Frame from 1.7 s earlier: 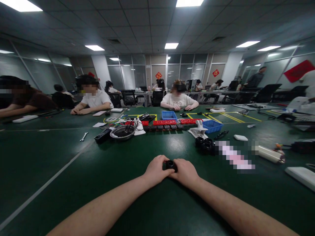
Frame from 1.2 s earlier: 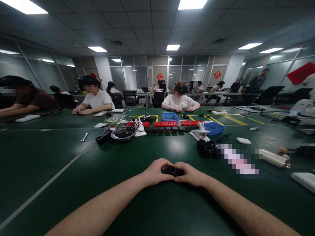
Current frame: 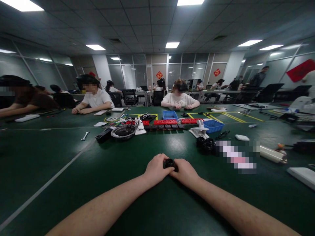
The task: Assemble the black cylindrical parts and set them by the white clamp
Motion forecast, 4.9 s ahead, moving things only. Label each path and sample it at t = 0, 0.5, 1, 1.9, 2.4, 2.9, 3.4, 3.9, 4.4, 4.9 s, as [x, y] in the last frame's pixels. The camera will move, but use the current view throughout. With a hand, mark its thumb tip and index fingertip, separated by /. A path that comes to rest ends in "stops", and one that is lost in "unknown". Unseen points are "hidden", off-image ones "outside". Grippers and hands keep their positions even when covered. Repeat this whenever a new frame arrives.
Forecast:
right hand: [169, 171]/[175, 169] [174, 177]/[172, 170] [174, 175]/[171, 170] [173, 176]/[175, 170] [169, 174]/[172, 165] [173, 175]/[172, 171] [173, 175]/[172, 171] [171, 171]/[175, 167] [173, 174]/[171, 169] [173, 174]/[173, 170]

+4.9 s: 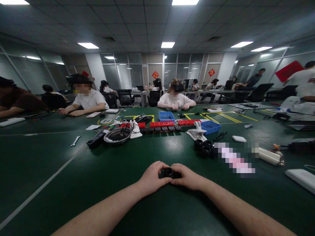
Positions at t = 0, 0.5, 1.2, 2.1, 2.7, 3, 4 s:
right hand: [171, 182]/[170, 177] [171, 182]/[171, 176] [168, 186]/[166, 172] [171, 185]/[169, 179] [169, 183]/[174, 177] [167, 179]/[171, 174] [171, 184]/[171, 179]

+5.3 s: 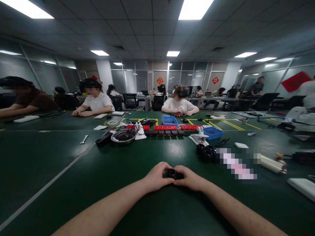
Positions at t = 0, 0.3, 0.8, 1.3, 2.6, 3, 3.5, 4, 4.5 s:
black plastic part with round socket: [172, 174] [173, 173] [174, 174] [172, 174] [170, 171] [171, 170] [172, 170] [171, 171] [168, 169]
left hand: [175, 181]/[172, 172] [175, 181]/[172, 172] [176, 182]/[172, 173] [173, 180]/[171, 172] [173, 176]/[169, 169] [173, 176]/[169, 169] [173, 178]/[173, 168] [174, 178]/[172, 170] [169, 173]/[168, 166]
right hand: [174, 184]/[172, 178] [174, 183]/[171, 178] [175, 184]/[175, 178] [171, 187]/[170, 172] [170, 178]/[174, 175] [171, 180]/[170, 169] [177, 181]/[168, 172] [176, 182]/[173, 175] [167, 177]/[171, 170]

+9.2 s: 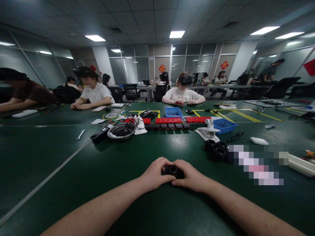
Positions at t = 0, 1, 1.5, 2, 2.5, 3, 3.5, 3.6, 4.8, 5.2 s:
right hand: [173, 183]/[171, 171] [174, 180]/[174, 174] [172, 181]/[177, 174] [173, 184]/[172, 173] [175, 182]/[173, 175] [175, 182]/[174, 175] [173, 183]/[177, 175] [173, 182]/[177, 175] [175, 182]/[172, 175] [176, 183]/[174, 176]

